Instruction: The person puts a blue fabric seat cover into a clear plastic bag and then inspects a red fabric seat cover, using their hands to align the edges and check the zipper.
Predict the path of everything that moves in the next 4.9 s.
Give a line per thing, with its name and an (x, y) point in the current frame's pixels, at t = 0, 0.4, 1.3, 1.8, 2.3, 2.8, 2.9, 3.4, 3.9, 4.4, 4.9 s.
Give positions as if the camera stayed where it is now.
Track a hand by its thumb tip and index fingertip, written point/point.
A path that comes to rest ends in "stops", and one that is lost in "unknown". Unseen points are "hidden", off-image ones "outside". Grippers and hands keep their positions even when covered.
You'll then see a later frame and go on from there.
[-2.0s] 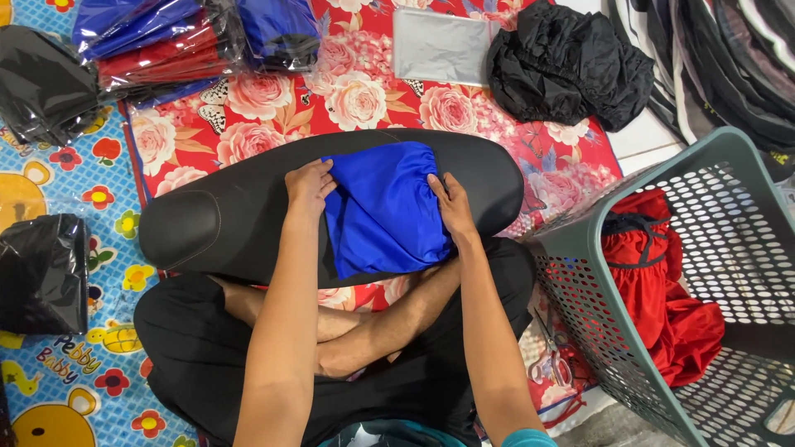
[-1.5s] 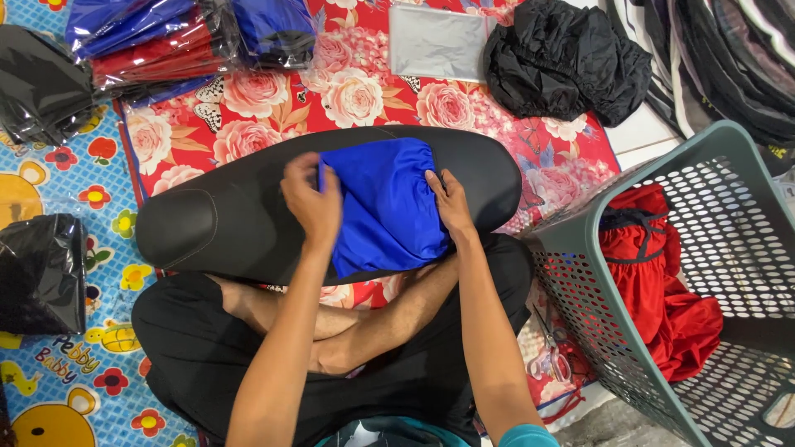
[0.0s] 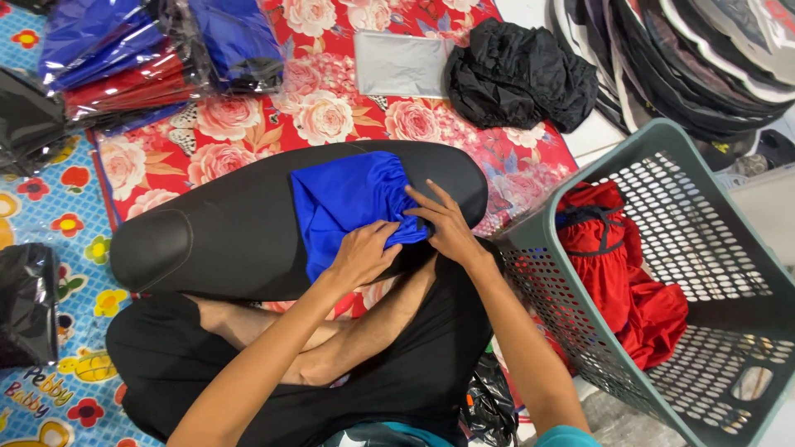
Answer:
blue fabric seat cover: (355, 211) (364, 217) (367, 223) (357, 209) (352, 206) (341, 203) (341, 202) (341, 201) (330, 200) stops
left hand: (396, 243)/(398, 227) (342, 295)/(359, 228) (357, 283)/(366, 238) (309, 229)/(322, 243) (303, 197)/(297, 208) (285, 198)/(285, 210) (286, 199)/(286, 211) (290, 192)/(286, 202) (384, 212)/(382, 178) (384, 215)/(377, 176) (392, 170)/(389, 154)
right hand: (430, 230)/(404, 210) (441, 232)/(411, 210) (432, 223)/(420, 211) (417, 227)/(418, 210) (402, 186)/(414, 184) (397, 175)/(409, 180) (398, 173)/(407, 181) (401, 172)/(405, 187) (395, 177)/(400, 188) (400, 174)/(402, 182) (402, 177)/(401, 183)

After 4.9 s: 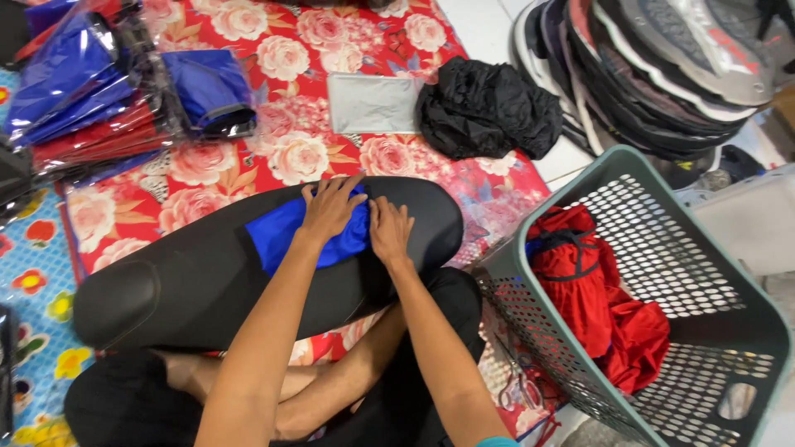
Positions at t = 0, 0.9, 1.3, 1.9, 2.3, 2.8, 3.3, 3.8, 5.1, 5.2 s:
blue fabric seat cover: (308, 233) (306, 231) (304, 234) (305, 234) (304, 234) (308, 232) (310, 224) (318, 232) (337, 260) (340, 260)
left hand: (362, 196)/(359, 181) (362, 191)/(355, 191) (360, 191)/(352, 193) (360, 189)/(352, 192) (358, 189)/(351, 192) (359, 187)/(351, 190) (371, 190)/(352, 188) (375, 205)/(362, 190) (354, 213)/(357, 217) (355, 215)/(354, 218)
right hand: (372, 202)/(373, 208) (375, 223)/(380, 214) (376, 230)/(381, 218) (382, 233)/(382, 224) (377, 238)/(381, 223) (373, 228)/(378, 214) (376, 216)/(376, 213) (376, 221)/(380, 200) (365, 206)/(379, 207) (366, 204)/(381, 208)

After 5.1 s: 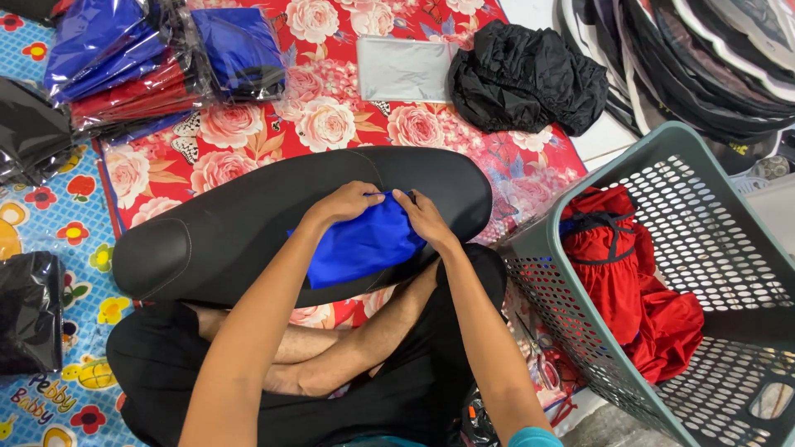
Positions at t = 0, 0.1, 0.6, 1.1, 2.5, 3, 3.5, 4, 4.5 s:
blue fabric seat cover: (361, 243) (364, 244) (371, 230) (370, 228) (361, 220) (357, 217) (358, 216) (353, 221) (352, 224)
left hand: (381, 197)/(384, 200) (381, 199)/(380, 202) (329, 222)/(322, 224) (324, 198)/(326, 226) (309, 186)/(308, 206) (308, 191)/(296, 191) (314, 189)/(297, 176) (398, 236)/(389, 191) (398, 240)/(388, 194)
right hand: (393, 191)/(406, 192) (393, 189)/(408, 193) (411, 181)/(417, 209) (412, 186)/(415, 194) (406, 174)/(411, 186) (406, 176)/(420, 184) (412, 175)/(424, 185) (414, 175)/(420, 187) (384, 204)/(386, 181)

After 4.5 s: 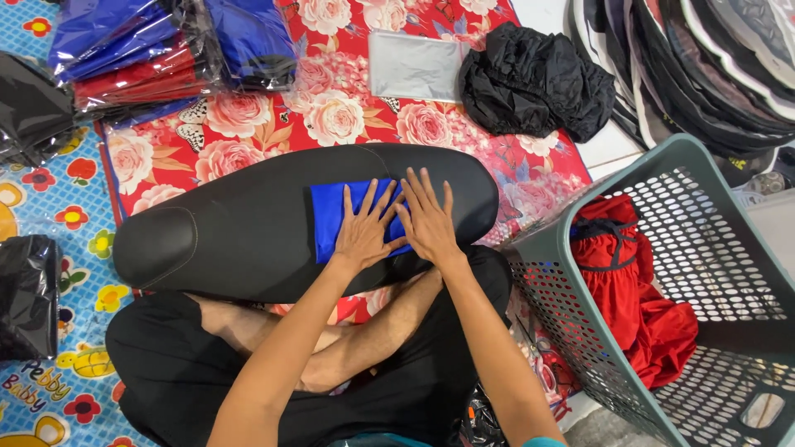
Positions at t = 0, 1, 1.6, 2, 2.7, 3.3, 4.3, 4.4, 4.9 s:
blue fabric seat cover: (365, 221) (367, 227) (367, 231) (366, 229) (367, 232) (368, 223) (382, 239) (383, 237) (364, 212)
left hand: (409, 240)/(403, 194) (352, 238)/(335, 197) (426, 252)/(422, 253) (423, 237)/(420, 249) (423, 232)/(412, 237) (417, 237)/(405, 240) (350, 220)/(351, 218) (349, 219)/(349, 215) (323, 216)/(323, 202)
right hand: (400, 203)/(404, 180) (400, 213)/(406, 186) (404, 214)/(408, 188) (411, 210)/(409, 187) (429, 204)/(428, 187) (421, 219)/(428, 220) (428, 249)/(428, 233) (425, 242)/(432, 229) (415, 213)/(421, 205)

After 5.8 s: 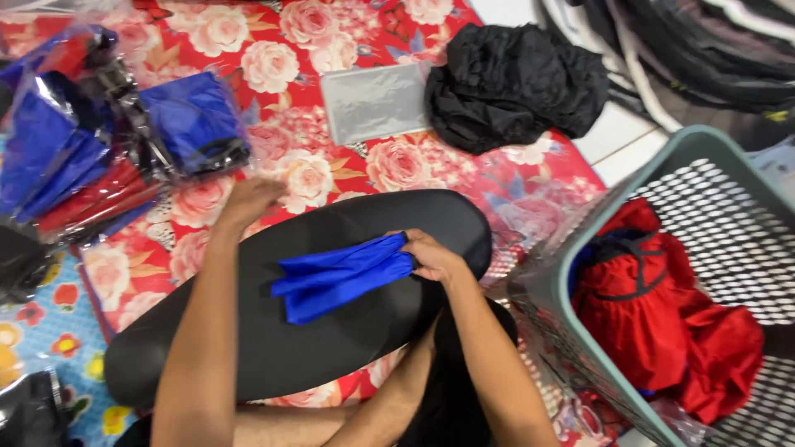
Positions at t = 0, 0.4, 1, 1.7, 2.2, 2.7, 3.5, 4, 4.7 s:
blue fabric seat cover: (344, 276) (347, 276) (345, 279) (341, 282) (350, 292) (434, 311) (435, 314) (428, 323) (441, 327)
clear plastic bag: hidden (371, 97) (370, 93) (373, 93) (290, 245) (244, 320) (244, 286) (253, 286) (247, 288)
left hand: (283, 194)/(286, 186) (349, 158)/(352, 139) (364, 133)/(368, 131) (356, 117)/(357, 112) (221, 259)/(228, 265) (211, 364)/(212, 367) (311, 320)/(306, 308) (331, 341)/(325, 300) (311, 314)/(311, 300)
right hand: (397, 251)/(384, 239) (397, 252)/(380, 239) (390, 254)/(374, 239) (389, 249)/(374, 236) (399, 264)/(387, 251) (490, 320)/(478, 310) (497, 339)/(492, 324) (484, 344)/(478, 330) (498, 350)/(495, 335)

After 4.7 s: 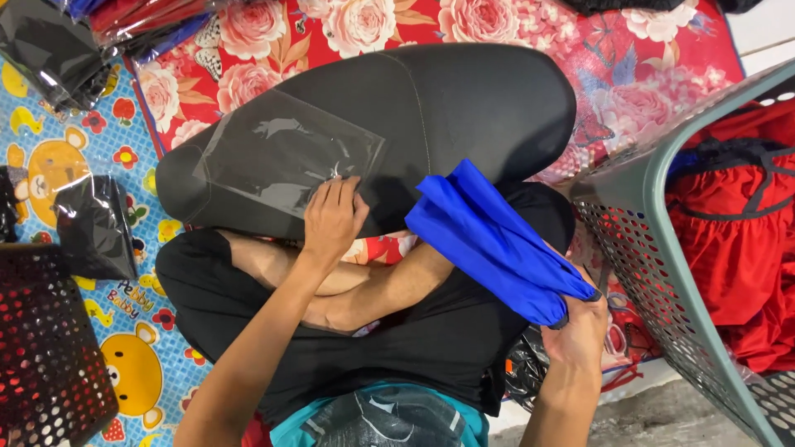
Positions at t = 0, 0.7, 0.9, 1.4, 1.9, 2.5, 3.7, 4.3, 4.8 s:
blue fabric seat cover: (494, 243) (440, 237) (423, 231) (404, 224) (410, 224) (448, 220) (401, 207) (394, 205) (379, 212)
clear plastic bag: (291, 154) (273, 154) (268, 149) (272, 150) (264, 150) (264, 150) (253, 152) (245, 154) (234, 160)
left hand: (354, 197)/(357, 182) (330, 201)/(331, 184) (326, 201)/(333, 184) (332, 202)/(333, 188) (326, 198)/(324, 187) (319, 193)/(324, 196) (307, 205)/(307, 180) (296, 198)/(295, 194) (300, 201)/(293, 209)
right hand: (554, 282)/(558, 267) (498, 252)/(490, 245) (487, 251)/(479, 246) (469, 241)/(462, 236) (477, 242)/(474, 236) (507, 273)/(512, 267) (472, 240)/(474, 234) (459, 241)/(462, 232) (436, 241)/(433, 226)

